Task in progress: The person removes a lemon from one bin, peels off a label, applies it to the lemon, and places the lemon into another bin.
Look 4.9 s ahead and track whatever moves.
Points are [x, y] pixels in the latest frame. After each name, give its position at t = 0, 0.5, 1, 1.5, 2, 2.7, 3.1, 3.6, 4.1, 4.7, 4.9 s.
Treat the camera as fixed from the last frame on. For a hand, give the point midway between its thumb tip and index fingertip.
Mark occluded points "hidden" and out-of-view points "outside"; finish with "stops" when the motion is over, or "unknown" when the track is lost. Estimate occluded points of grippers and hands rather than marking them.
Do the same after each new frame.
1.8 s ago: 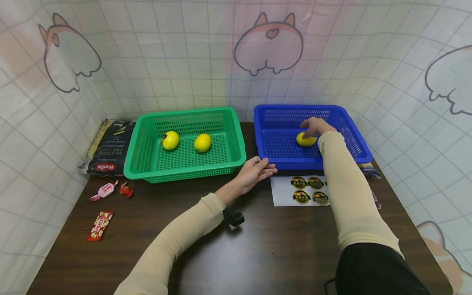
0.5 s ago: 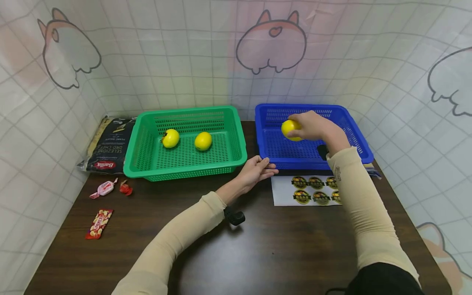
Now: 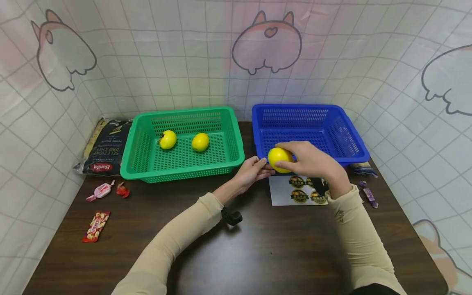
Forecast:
yellow lemon: [280, 160] [270, 179] [260, 193] [261, 198] [260, 200] [261, 201] [261, 201] [259, 200] [259, 196] stops
round black and gold sticker label: [296, 181] [296, 181] [296, 181] [296, 181] [296, 181] [295, 180] [295, 181] [295, 180] [273, 183] [260, 192] [260, 191]
left hand: [265, 161] [264, 166] [260, 183] [260, 187] [259, 189] [260, 191] [260, 191] [259, 190] [258, 185] [256, 181] [256, 180]
right hand: [272, 156] [264, 173] [273, 175] [292, 180] [292, 181] [292, 181] [292, 183] [291, 181] [269, 183] [260, 187] [261, 186]

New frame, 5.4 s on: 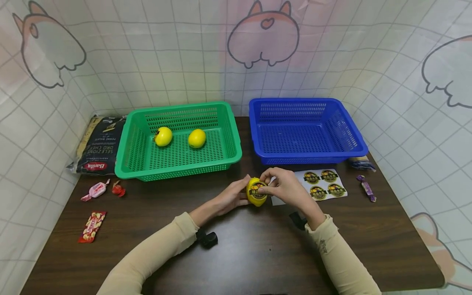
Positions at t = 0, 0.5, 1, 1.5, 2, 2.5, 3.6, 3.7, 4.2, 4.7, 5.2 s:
yellow lemon: [257, 192] [256, 189] [257, 190] [257, 192] [256, 192] [248, 192] [177, 105] [175, 105] [175, 132] [178, 140] [175, 139]
round black and gold sticker label: [259, 190] [259, 189] [258, 190] [259, 191] [256, 190] [250, 190] [181, 100] [179, 100] [181, 129] [185, 139] [180, 137]
left hand: [254, 178] [257, 181] [258, 177] [257, 177] [252, 177] [247, 178] [177, 99] [176, 99] [180, 125] [183, 133] [181, 133]
right hand: [258, 185] [258, 182] [254, 180] [256, 181] [256, 178] [254, 171] [239, 149] stops

